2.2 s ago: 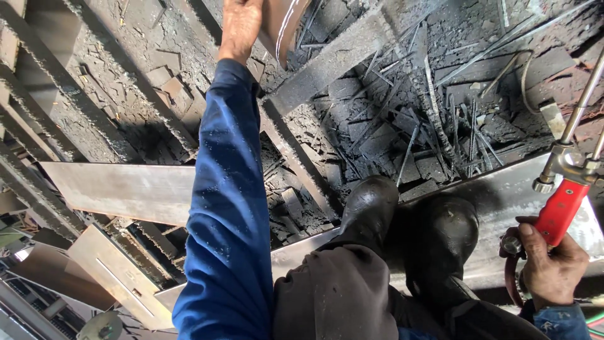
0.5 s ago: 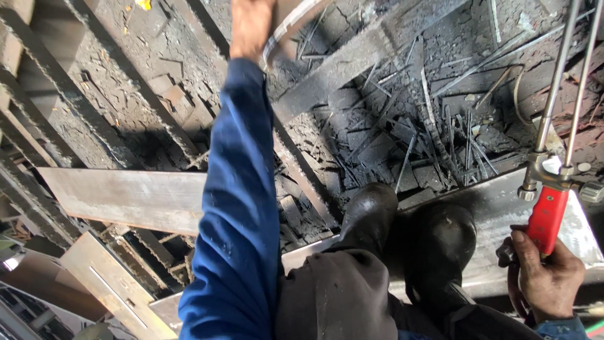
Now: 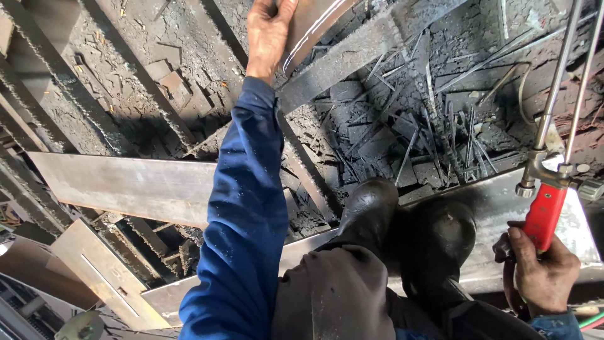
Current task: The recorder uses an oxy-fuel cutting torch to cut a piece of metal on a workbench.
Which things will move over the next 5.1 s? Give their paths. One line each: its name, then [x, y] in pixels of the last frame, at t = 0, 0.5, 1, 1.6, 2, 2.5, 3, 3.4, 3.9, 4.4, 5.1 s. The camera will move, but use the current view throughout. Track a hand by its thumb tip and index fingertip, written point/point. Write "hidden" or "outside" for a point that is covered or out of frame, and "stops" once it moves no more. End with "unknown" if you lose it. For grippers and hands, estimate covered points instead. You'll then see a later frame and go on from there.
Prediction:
red-handled cutting torch: [551, 183] [519, 179] [482, 156] [479, 149] [479, 149] [504, 158] [477, 153] [472, 149] stops
curved rusty steel plate with chalk lines: [307, 24] [275, 40] stops
left hand: outside [413, 107]/[401, 63] [501, 187]/[510, 133] [499, 164]/[512, 124] [501, 164]/[514, 124] [525, 163]/[552, 122] [497, 153]/[508, 118] [489, 148]/[501, 117] [487, 146]/[495, 117] stops
right hand: [516, 234]/[516, 232] [500, 225]/[504, 218] [476, 197]/[484, 192] [471, 187]/[478, 186] [471, 187]/[478, 185] [487, 192]/[493, 191] [470, 184]/[479, 184] [466, 181]/[474, 179] stops

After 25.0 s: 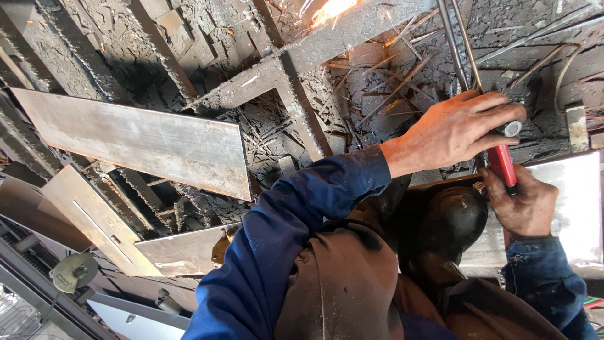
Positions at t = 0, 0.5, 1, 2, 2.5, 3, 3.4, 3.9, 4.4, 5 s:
red-handled cutting torch: [496, 145] [497, 147] [511, 148] [452, 173] [524, 164] [526, 164] [533, 157] [525, 163] stops
left hand: [511, 146]/[522, 112] [511, 148]/[523, 113] [535, 155]/[556, 115] [488, 192]/[506, 143] [561, 171]/[575, 131] [559, 168]/[573, 132] [559, 163]/outside [554, 167]/[579, 125] [549, 161]/[565, 125] [548, 161]/[566, 124]
right hand: [487, 174]/[496, 170] [487, 175]/[497, 169] [495, 181]/[503, 181] [450, 213]/[439, 188] [506, 197]/[509, 183] [508, 185]/[515, 178] [508, 188]/[512, 179] [512, 188]/[520, 187] stops

